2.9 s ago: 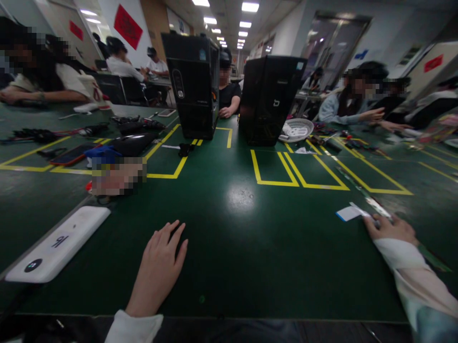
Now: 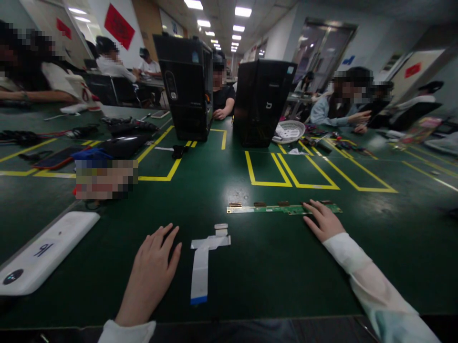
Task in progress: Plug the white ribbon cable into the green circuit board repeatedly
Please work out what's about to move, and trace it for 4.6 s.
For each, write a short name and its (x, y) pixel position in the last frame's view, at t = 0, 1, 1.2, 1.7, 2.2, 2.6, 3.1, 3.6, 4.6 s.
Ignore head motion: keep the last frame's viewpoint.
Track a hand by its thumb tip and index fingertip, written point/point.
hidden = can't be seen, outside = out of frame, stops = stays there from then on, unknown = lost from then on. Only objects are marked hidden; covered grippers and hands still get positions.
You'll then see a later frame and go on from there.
white ribbon cable: (202, 256) (202, 256) (202, 256) (203, 259) (216, 250) (220, 247) (220, 247) (220, 247) (216, 245)
long green circuit board: (284, 209) (213, 205) (213, 205) (214, 205) (210, 209) stops
left hand: (181, 246)/(177, 227) (181, 245)/(177, 227) (181, 245)/(177, 227) (210, 257)/(217, 234) (231, 249)/(238, 229) (237, 248)/(240, 228) (236, 245)/(240, 227) (236, 244)/(239, 226) (211, 255)/(217, 231)
right hand: (306, 217)/(304, 204) (235, 222)/(240, 203) (240, 224)/(241, 205) (242, 225)/(240, 208) (242, 228)/(238, 212) (243, 231)/(238, 215) (246, 227)/(238, 215) stops

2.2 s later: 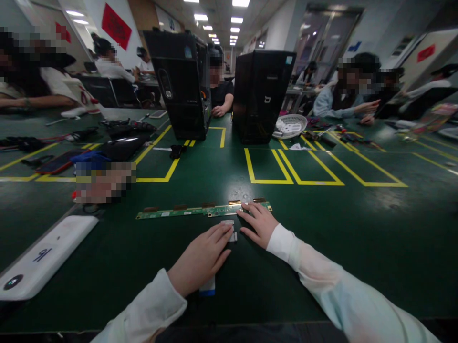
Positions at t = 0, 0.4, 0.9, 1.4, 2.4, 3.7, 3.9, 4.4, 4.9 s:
white ribbon cable: (213, 252) (218, 248) (218, 248) (218, 248) (214, 247) (235, 248) (262, 244) (317, 233) hidden
long green circuit board: (205, 211) (204, 211) (203, 211) (204, 211) (205, 213) (220, 216) (249, 213) (334, 219) hidden
left hand: (229, 251)/(236, 230) (235, 250)/(238, 229) (234, 247)/(238, 227) (234, 245)/(237, 227) (208, 257)/(214, 232) (170, 247)/(168, 229) stops
right hand: (241, 228)/(236, 212) (242, 232)/(236, 215) (245, 228)/(236, 215) (246, 227)/(236, 216) (247, 226)/(236, 214) (254, 244)/(244, 227) (280, 244)/(269, 226) (341, 245)/(337, 231) unknown

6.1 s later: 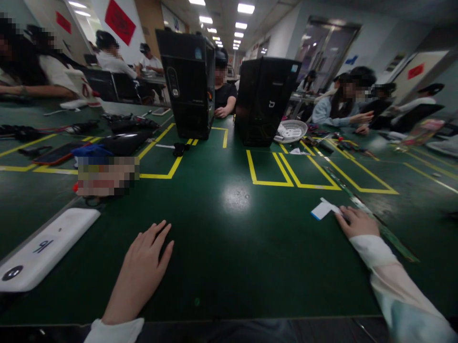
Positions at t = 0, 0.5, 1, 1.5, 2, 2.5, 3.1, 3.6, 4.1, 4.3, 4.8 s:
white ribbon cable: (325, 208) (273, 214) (223, 240) (201, 256) stops
long green circuit board: (363, 208) (363, 208) (363, 208) (363, 208) (363, 208) (359, 202) (337, 208) (333, 210) (323, 208) (300, 204) (249, 198)
right hand: (336, 213)/(339, 209) (289, 215)/(283, 204) (243, 235)/(234, 222) (227, 249)/(218, 227) (308, 191)/(318, 185) (336, 197)/(350, 197) (337, 212)/(335, 206) (370, 217)/(378, 217) (356, 218)/(362, 214) (340, 216)/(343, 210) (284, 215)/(286, 203)

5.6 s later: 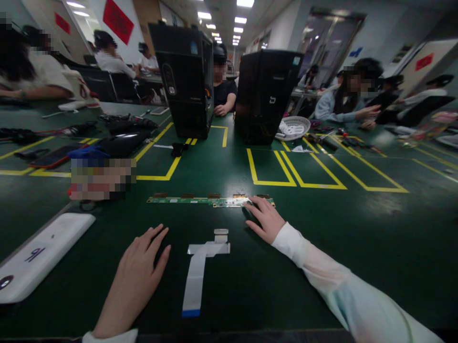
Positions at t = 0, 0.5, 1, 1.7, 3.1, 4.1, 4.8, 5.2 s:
white ribbon cable: (198, 261) (198, 261) (205, 258) (222, 243) (222, 241) (219, 240) (220, 240) (241, 245)
long green circuit board: (212, 201) (210, 206) (210, 207) (209, 208) (211, 206) (209, 207) (210, 208) (230, 210)
left hand: (170, 249)/(167, 229) (186, 260)/(190, 235) (226, 257)/(236, 235) (242, 245)/(242, 224) (237, 233)/(242, 218) (180, 250)/(176, 228) stops
right hand: (247, 221)/(244, 205) (245, 226)/(241, 209) (246, 228)/(241, 212) (247, 227)/(241, 211) (247, 228)/(241, 211) (244, 232)/(236, 214) (240, 238)/(232, 220) (260, 243)/(251, 225)

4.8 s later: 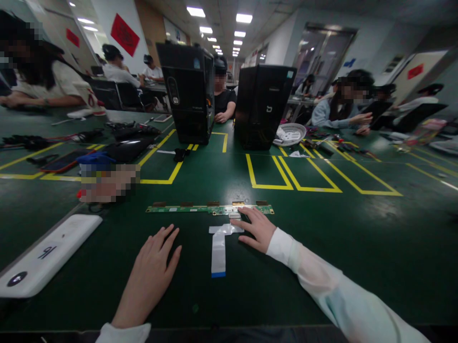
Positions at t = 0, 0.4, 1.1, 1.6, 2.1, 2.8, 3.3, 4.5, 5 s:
white ribbon cable: (220, 241) (240, 245) (326, 251) hidden hidden (337, 200) (337, 207) (213, 250) (203, 261)
long green circuit board: (210, 210) (229, 212) (334, 229) hidden hidden (362, 205) stops
right hand: (239, 239)/(231, 222) (259, 244)/(250, 227) (353, 268)/(343, 247) unknown

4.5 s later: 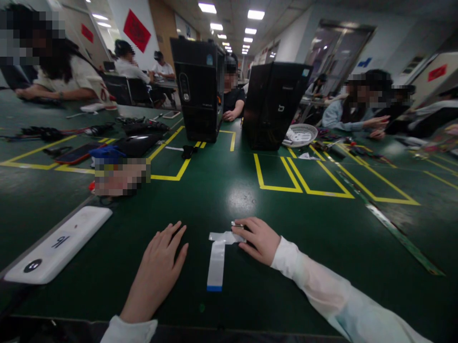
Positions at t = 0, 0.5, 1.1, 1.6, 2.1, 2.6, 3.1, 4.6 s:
white ribbon cable: (219, 250) (209, 260) stops
long green circuit board: (378, 213) (378, 213) (376, 212) (368, 212) (346, 219) (338, 218) (281, 211) (218, 208)
right hand: (240, 244)/(232, 230) (241, 253)/(231, 228) (355, 203)/(374, 202) (348, 211)/(357, 209) (365, 228)/(362, 220) (370, 227)/(379, 224) (325, 224)/(332, 204) (250, 233)/(248, 214)

